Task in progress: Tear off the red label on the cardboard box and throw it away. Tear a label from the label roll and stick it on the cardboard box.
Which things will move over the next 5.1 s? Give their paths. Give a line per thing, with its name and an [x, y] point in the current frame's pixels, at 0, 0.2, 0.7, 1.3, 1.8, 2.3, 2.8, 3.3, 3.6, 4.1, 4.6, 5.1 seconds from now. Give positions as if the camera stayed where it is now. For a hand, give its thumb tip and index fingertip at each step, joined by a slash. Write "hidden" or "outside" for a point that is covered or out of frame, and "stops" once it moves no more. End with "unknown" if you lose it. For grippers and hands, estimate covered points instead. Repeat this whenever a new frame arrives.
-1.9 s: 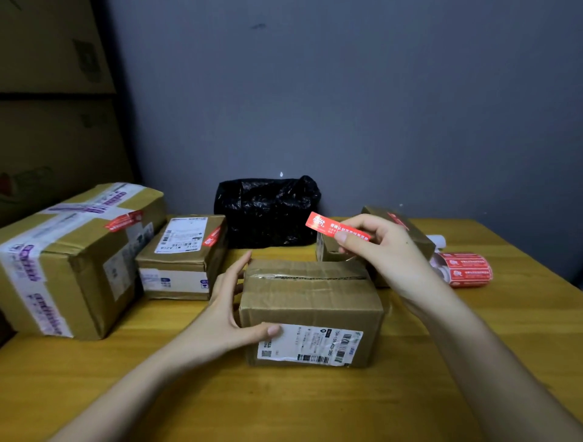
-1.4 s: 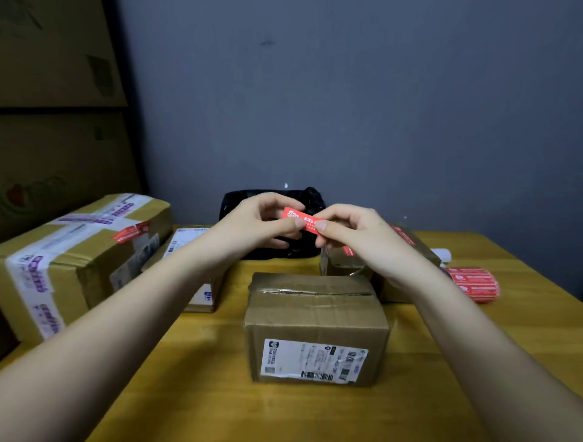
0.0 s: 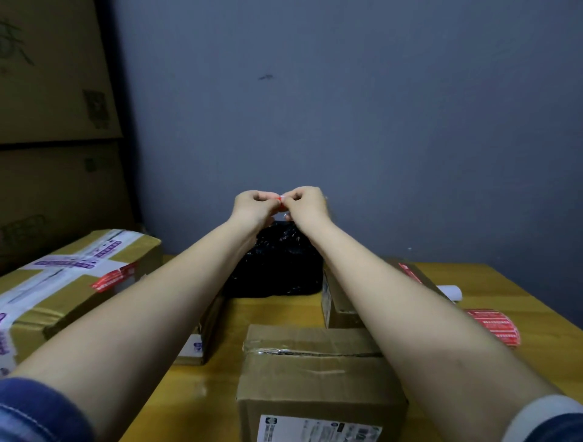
red label: [281, 199] [280, 204] [268, 205] [264, 225] hidden hidden hidden hidden hidden hidden hidden hidden
roll of red labels: [495, 328] [495, 328] [495, 328] [495, 328] [495, 328] [495, 328] [495, 328] [495, 328] [495, 328] [498, 326] [494, 333] [499, 341]
left hand: [280, 202]/[282, 200] [277, 205]/[281, 203] [266, 201]/[269, 203] [261, 223]/[261, 213] [261, 238]/[262, 225] [269, 218]/[265, 220] [309, 219]/[304, 223] [434, 233]/[436, 233] [511, 263]/[491, 247] [509, 319]/[467, 301] [490, 332]/[484, 317] [477, 331]/[485, 313]
right hand: [282, 198]/[277, 206] [285, 200]/[276, 205] [268, 198]/[270, 192] [270, 216]/[273, 215] [288, 227]/[287, 235] [300, 220]/[296, 225] [333, 223]/[326, 231] [449, 240]/[443, 262] [507, 277]/[495, 279] [491, 309]/[504, 300] [503, 328]/[502, 306] [501, 312]/[503, 303]

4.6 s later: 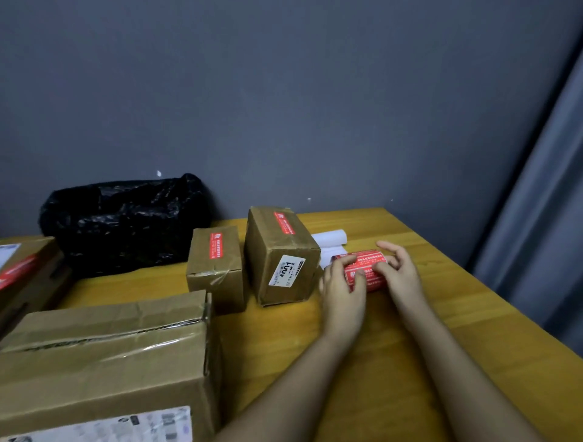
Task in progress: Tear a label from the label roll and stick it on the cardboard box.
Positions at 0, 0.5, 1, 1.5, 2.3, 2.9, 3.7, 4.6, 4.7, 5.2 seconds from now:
roll of red labels: [363, 271] [364, 278] [365, 282] [372, 279] [354, 260] [357, 272] [353, 271] stops
red label: hidden hidden hidden hidden hidden [365, 274] [359, 275] [355, 275] [354, 276] [378, 269]
left hand: [359, 270]/[356, 257] [348, 272]/[352, 253] [357, 271]/[345, 242] [372, 281]/[357, 251] [370, 288]/[351, 265] [357, 267]/[361, 270] [341, 265]/[356, 264] [333, 265]/[346, 263] [332, 265]/[345, 265] [344, 258]/[348, 281]
right hand: [374, 264]/[374, 243] [370, 249]/[373, 240] [378, 256]/[380, 235] [362, 235]/[361, 233] [377, 245]/[385, 233] [373, 276]/[369, 259] [371, 271]/[371, 262] [368, 287]/[367, 286] [366, 291]/[365, 290] [393, 269]/[396, 266]

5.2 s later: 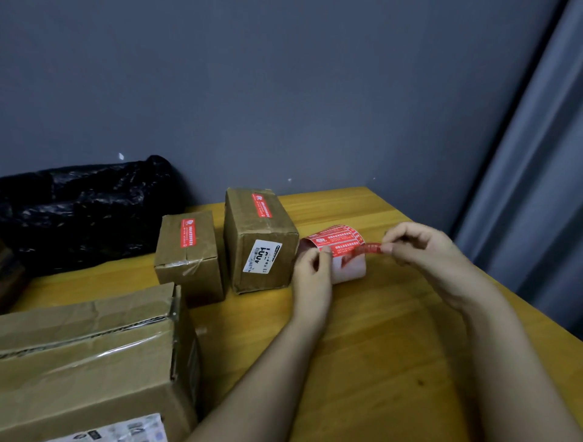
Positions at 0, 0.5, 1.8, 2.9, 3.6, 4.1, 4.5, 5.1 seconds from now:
red label: [363, 250] [369, 222] [317, 174] [66, 284] [64, 337] [70, 338] [61, 343] [47, 348]
left hand: [327, 240]/[332, 264] [370, 282]/[325, 258] [286, 154]/[266, 135] outside [2, 345]/outside [1, 353]/outside [1, 347]/outside outside
right hand: [378, 249]/[381, 246] [383, 229]/[384, 227] [334, 183]/[337, 179] [89, 259]/[90, 243] [74, 306]/[57, 288] [75, 308]/[60, 286] [47, 308]/[42, 291] [79, 331]/[86, 298]

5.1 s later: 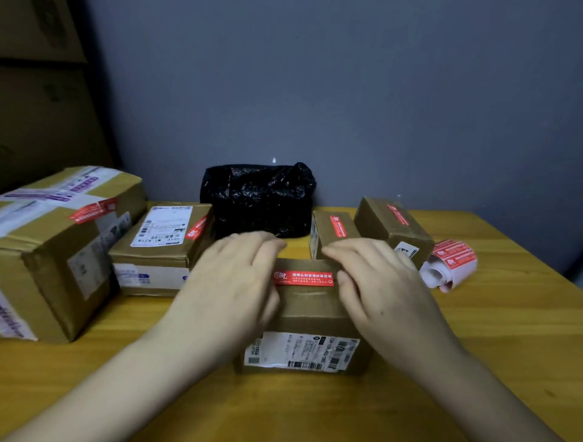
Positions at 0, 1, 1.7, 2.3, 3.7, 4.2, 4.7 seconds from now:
brown cardboard box with clear tape: [305, 316] [305, 316] [305, 316] [305, 316] [274, 262] [278, 266] [283, 264]
red label: [303, 279] [303, 280] [303, 280] [303, 280] [294, 216] [277, 227] [283, 229]
left hand: [268, 281]/[272, 251] [270, 343]/[265, 278] [275, 356]/[281, 286] [275, 349]/[285, 236] [254, 250]/[269, 180] [275, 252]/[256, 214] [290, 238]/[263, 220]
right hand: [342, 271]/[326, 254] [332, 340]/[330, 275] [330, 346]/[324, 282] [335, 331]/[325, 246] [292, 247]/[316, 216] [261, 249]/[305, 221] [263, 256]/[304, 228]

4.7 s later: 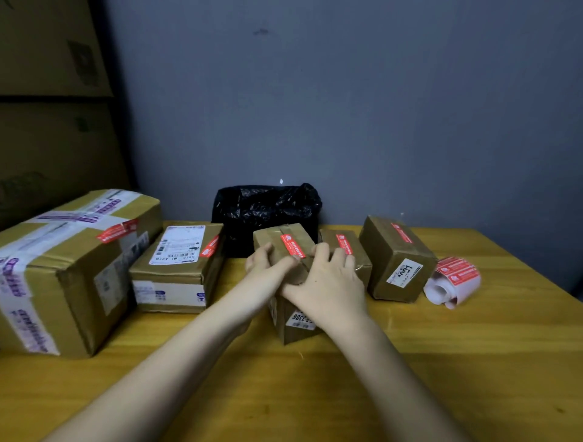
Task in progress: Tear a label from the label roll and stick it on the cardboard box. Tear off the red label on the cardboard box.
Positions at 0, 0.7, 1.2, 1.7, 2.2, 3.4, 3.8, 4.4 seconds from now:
brown cardboard box with clear tape: [293, 281] [299, 268] [301, 265] [298, 265] [300, 270] stops
red label: [292, 247] [300, 233] stops
flat cardboard box with white and purple tape: [179, 266] [179, 266] [179, 266] [179, 266] [179, 266] [181, 268] [176, 274] [206, 210]
red label: [210, 247] [210, 247] [210, 247] [210, 247] [210, 247] [215, 248] [210, 253] [221, 169]
left hand: [301, 256]/[274, 238] [306, 234]/[300, 227] [305, 236]/[295, 226] [277, 226]/[269, 212] [190, 243]/[166, 217] [213, 292]/[131, 267] [213, 288]/[140, 267] [210, 219]/[133, 194]
right hand: [275, 273]/[313, 246] [290, 271]/[316, 239] [294, 269]/[320, 232] [278, 238]/[289, 210] [201, 251]/[215, 225] [212, 255]/[199, 259] [196, 276]/[209, 266] [259, 226]/[283, 191]

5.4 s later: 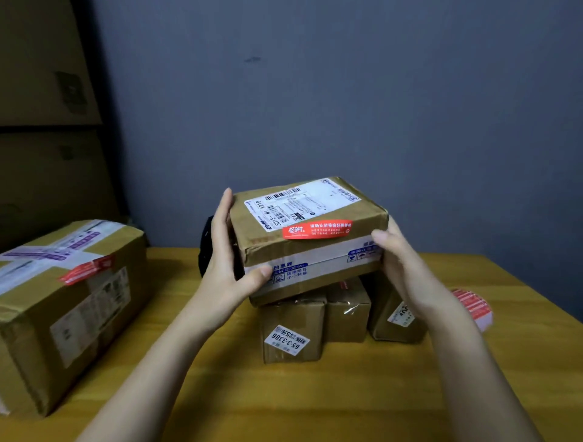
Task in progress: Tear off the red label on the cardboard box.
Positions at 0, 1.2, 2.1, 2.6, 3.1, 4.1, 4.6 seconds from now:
flat cardboard box with white and purple tape: [308, 237] [302, 228] [298, 222] [291, 217] [285, 213] hidden hidden
red label: [317, 230] [314, 215] [318, 217] [315, 218] [314, 218] [319, 224] [339, 212]
left hand: [282, 259]/[232, 188] [273, 251]/[225, 174] [287, 253]/[223, 172] [286, 251]/[217, 170] [282, 248]/[212, 171] unknown
right hand: [367, 233]/[351, 208] [353, 208]/[355, 195] [356, 207]/[356, 207] [352, 213]/[351, 211] [341, 217]/[345, 213] [343, 214]/[343, 217] [363, 205]/[364, 208]

